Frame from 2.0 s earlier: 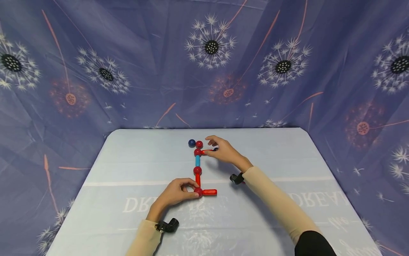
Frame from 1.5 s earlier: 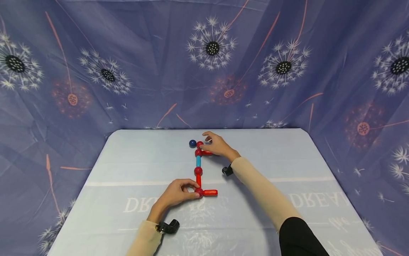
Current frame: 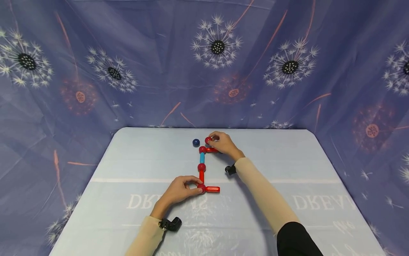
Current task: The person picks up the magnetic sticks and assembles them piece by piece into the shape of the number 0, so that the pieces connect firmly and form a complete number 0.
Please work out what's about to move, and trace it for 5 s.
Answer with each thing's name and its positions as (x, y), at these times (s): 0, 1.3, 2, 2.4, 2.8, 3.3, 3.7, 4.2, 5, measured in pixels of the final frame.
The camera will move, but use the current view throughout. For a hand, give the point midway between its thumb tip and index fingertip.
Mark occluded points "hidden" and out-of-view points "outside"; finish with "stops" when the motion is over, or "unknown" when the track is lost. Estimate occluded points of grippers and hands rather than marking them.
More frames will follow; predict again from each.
red magnetic ball: (208, 141) (215, 149) (220, 172) (222, 177) (227, 180) stops
left hand: (202, 189) (205, 181) stops
right hand: (208, 140) (216, 150) (221, 173) (223, 179) (228, 182) (226, 184) (226, 184) (228, 182) (248, 173)

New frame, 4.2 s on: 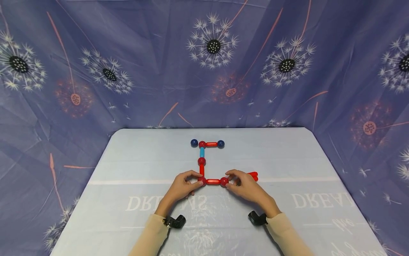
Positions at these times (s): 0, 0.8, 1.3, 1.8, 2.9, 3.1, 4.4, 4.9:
red magnetic stick: (252, 174) (251, 175) (249, 170) (247, 168) (236, 168) (234, 168) (226, 168) (225, 171)
right hand: (226, 182) (247, 173) (247, 171) (244, 171) (235, 165) (234, 165) (225, 166) (225, 168)

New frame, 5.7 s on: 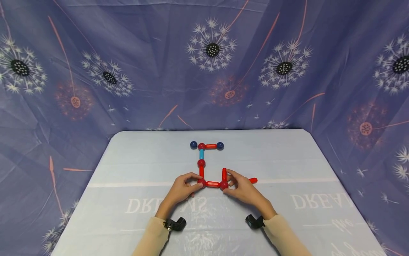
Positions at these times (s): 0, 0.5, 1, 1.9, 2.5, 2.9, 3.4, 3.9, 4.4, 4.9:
dark blue magnetic ball: (194, 145) (194, 145) (194, 145) (194, 145) (194, 145) (194, 145) (194, 145) (194, 145) (193, 146) (203, 149)
left hand: (202, 184) (202, 184) (202, 184) (202, 184) (195, 168) (190, 151) (191, 144) (194, 146) (195, 147) (205, 151)

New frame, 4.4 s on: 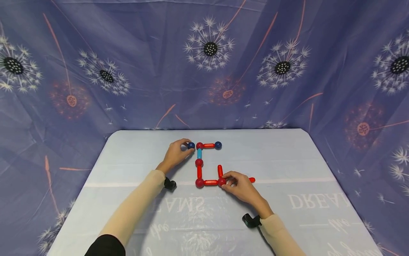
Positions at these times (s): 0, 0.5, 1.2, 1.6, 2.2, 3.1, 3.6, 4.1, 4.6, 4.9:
dark blue magnetic ball: (191, 146) (201, 149) (214, 158) (216, 162) (219, 162) stops
red magnetic stick: (252, 180) (252, 180) (252, 180) (252, 180) (252, 180) (252, 180) (252, 180) (248, 181) (244, 174) (240, 170)
left hand: (192, 147) (203, 150) (216, 160) (218, 163) (220, 164) (200, 162) stops
right hand: (222, 185) (222, 185) (222, 184) (222, 185) (222, 185) (223, 184) (236, 180) (245, 182) (241, 177) (239, 172)

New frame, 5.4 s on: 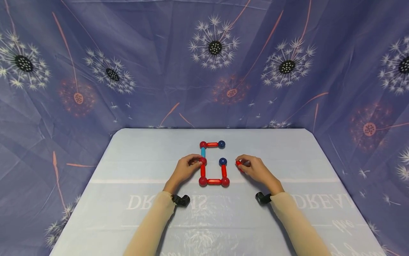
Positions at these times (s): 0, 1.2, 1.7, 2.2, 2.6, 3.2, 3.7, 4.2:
red magnetic stick: (239, 164) (226, 152) (223, 152) stops
right hand: (238, 165) (226, 149) stops

